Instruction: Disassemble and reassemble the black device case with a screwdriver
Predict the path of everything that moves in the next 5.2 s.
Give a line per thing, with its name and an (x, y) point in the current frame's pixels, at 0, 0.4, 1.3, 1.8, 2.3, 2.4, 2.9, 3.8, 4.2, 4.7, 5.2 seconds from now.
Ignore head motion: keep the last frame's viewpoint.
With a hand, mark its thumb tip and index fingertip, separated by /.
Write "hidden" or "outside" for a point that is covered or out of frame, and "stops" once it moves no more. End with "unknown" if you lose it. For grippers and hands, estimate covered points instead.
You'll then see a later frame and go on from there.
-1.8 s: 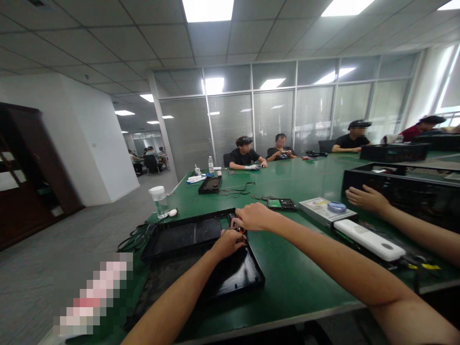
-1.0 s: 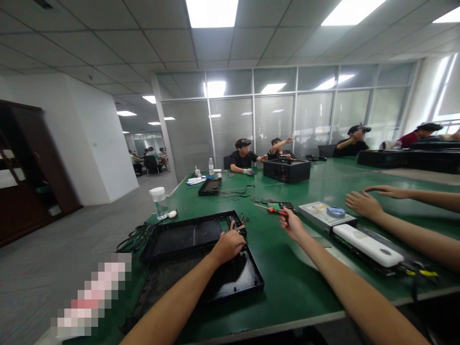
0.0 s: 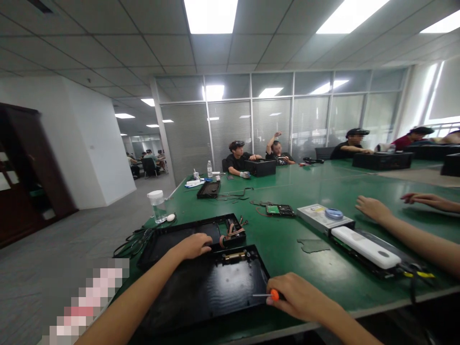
orange-handled screwdriver: (273, 295) (275, 300) (281, 218) (259, 234) (261, 228) (259, 232) (256, 236) (260, 215) (261, 234) (257, 233) (244, 232)
black case half with ribbon cables: (191, 239) (194, 238) (208, 285) (200, 276) stops
black case cover with gold strip: (205, 287) (211, 290) (207, 233) stops
left hand: (210, 248)/(213, 244) (207, 249)/(211, 245) (215, 323)/(222, 317) (220, 251)/(223, 238) (220, 247)/(224, 248) (221, 247)/(223, 248) (236, 243)/(240, 242) (239, 248)/(243, 247) stops
right hand: (272, 303)/(271, 301) (275, 300)/(276, 301) (275, 219)/(272, 221) (257, 237)/(260, 240) (258, 230)/(261, 237) (255, 233)/(260, 240) (252, 238)/(258, 247) (266, 228)/(263, 222) (265, 222)/(267, 225) (261, 223)/(263, 226) (237, 222)/(245, 220)

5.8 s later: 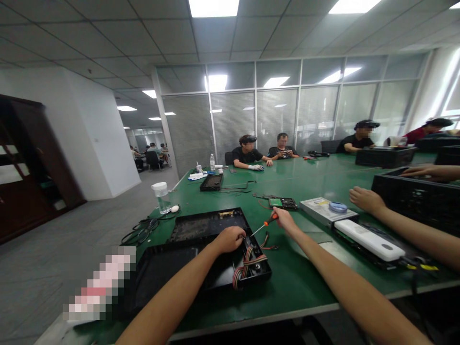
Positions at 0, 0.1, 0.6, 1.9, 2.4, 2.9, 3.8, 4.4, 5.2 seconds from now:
orange-handled screwdriver: (266, 223) (271, 210) (264, 218) hidden (270, 216) (258, 229) (260, 226) stops
black case cover with gold strip: (208, 226) (208, 226) (208, 226) (202, 232) (205, 267) (203, 271) stops
left hand: (240, 241)/(245, 240) (240, 240)/(244, 240) (216, 260)/(213, 256) (214, 253)/(213, 251) (214, 300)/(217, 286) (237, 246)/(238, 249) (237, 245)/(240, 247) (239, 243)/(244, 243) (244, 241)/(247, 242)
right hand: (274, 204)/(273, 215) (283, 205)/(281, 214) (256, 220)/(262, 228) (245, 237)/(242, 231) (273, 220)/(269, 215) (262, 231)/(256, 227) stops

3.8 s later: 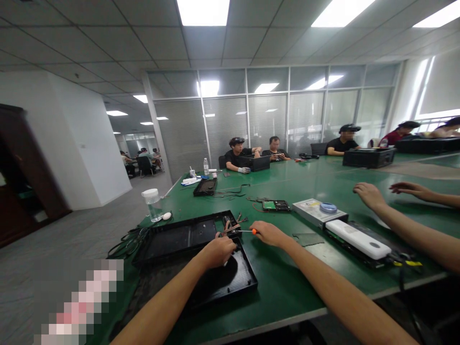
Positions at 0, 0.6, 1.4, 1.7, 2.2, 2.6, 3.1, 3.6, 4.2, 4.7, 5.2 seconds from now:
orange-handled screwdriver: (254, 231) (254, 228) (254, 229) (255, 229) (249, 216) (258, 229) (253, 231) (250, 233) (241, 232) (260, 210) (258, 207)
left hand: (231, 252)/(234, 254) (233, 249)/(238, 249) (238, 247)/(241, 248) (238, 247)/(242, 250) (238, 247)/(241, 251) (237, 247)/(239, 250) (237, 248)/(241, 247) (238, 249)/(240, 246) (237, 249)/(240, 243) (236, 249)/(241, 246) (239, 254)/(241, 254)
right hand: (256, 234)/(251, 232) (255, 232)/(252, 233) (255, 232)/(252, 233) (256, 232)/(253, 233) (258, 226)/(256, 220) (262, 211)/(264, 217) (258, 217)/(260, 221) (252, 225)/(256, 227) (238, 223)/(243, 220) (270, 210)/(269, 216) (267, 212)/(266, 216)

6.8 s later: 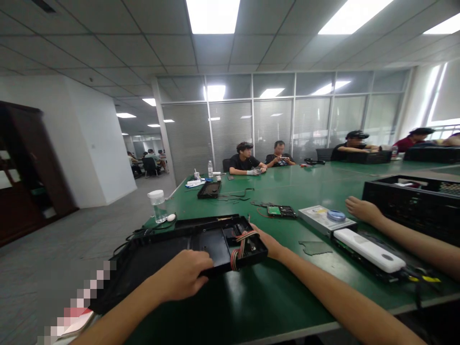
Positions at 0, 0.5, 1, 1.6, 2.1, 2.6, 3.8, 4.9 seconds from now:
orange-handled screwdriver: (250, 220) (278, 221) (260, 238) (259, 231) (253, 237) (254, 238) (259, 229) (254, 233)
black case half with ribbon cables: (188, 257) (199, 283) (199, 274) stops
left hand: (206, 279)/(209, 275) (210, 315)/(212, 310) (209, 248)/(214, 240) (214, 246)/(216, 248) (233, 242)/(238, 243) (240, 244)/(243, 245) stops
right hand: (252, 242)/(243, 230) (274, 224)/(272, 222) (259, 242)/(252, 236) (258, 236)/(259, 242) (250, 242)/(256, 249) (251, 244)/(256, 251) (261, 235)/(260, 231) (260, 226)/(261, 226)

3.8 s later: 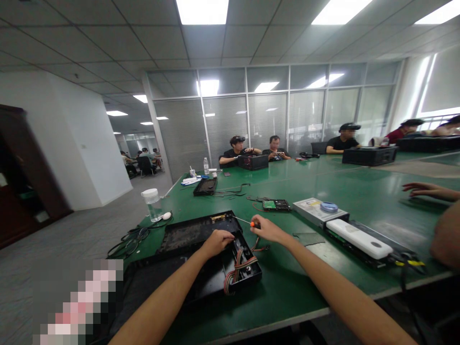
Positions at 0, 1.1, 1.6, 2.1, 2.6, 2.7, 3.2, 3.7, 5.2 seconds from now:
orange-handled screwdriver: (252, 224) (247, 229) (243, 231) (244, 230) (244, 230) (244, 230) (238, 228) (238, 227) (275, 307)
black case half with ribbon cables: (192, 271) (192, 271) (192, 271) (192, 271) (192, 271) (192, 271) (192, 271) (192, 271) (202, 282)
left hand: (233, 240)/(237, 241) (232, 242)/(236, 242) (233, 241)/(237, 242) (233, 241)/(237, 241) (233, 242)/(236, 242) (233, 241)/(237, 242) (232, 241)/(236, 242) (231, 243)/(234, 243) (203, 244)/(206, 241)
right hand: (254, 230)/(254, 226) (253, 221)/(254, 222) (246, 226)/(248, 225) (246, 225)/(249, 224) (247, 222)/(250, 222) (247, 222)/(250, 222) (238, 222)/(243, 217) (240, 216)/(246, 217) (275, 304)/(276, 305)

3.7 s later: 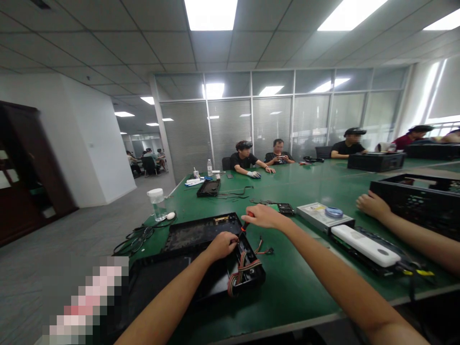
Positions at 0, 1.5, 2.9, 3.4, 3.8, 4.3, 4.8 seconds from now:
orange-handled screwdriver: (244, 229) (281, 310) (265, 231) (265, 232) (264, 235) stops
black case half with ribbon cables: (196, 273) (209, 282) (191, 242) stops
black case cover with gold strip: (203, 232) (206, 230) (202, 288) stops
left hand: (236, 245)/(239, 246) (209, 244)/(211, 242) (244, 260)/(246, 259) (245, 263)/(243, 266) (240, 254)/(246, 253) (247, 253)/(249, 252) (249, 253)/(248, 253)
right hand: (246, 218)/(252, 220) (281, 307)/(281, 308) (258, 232)/(259, 235) (258, 232)/(259, 235) (257, 234)/(259, 236) stops

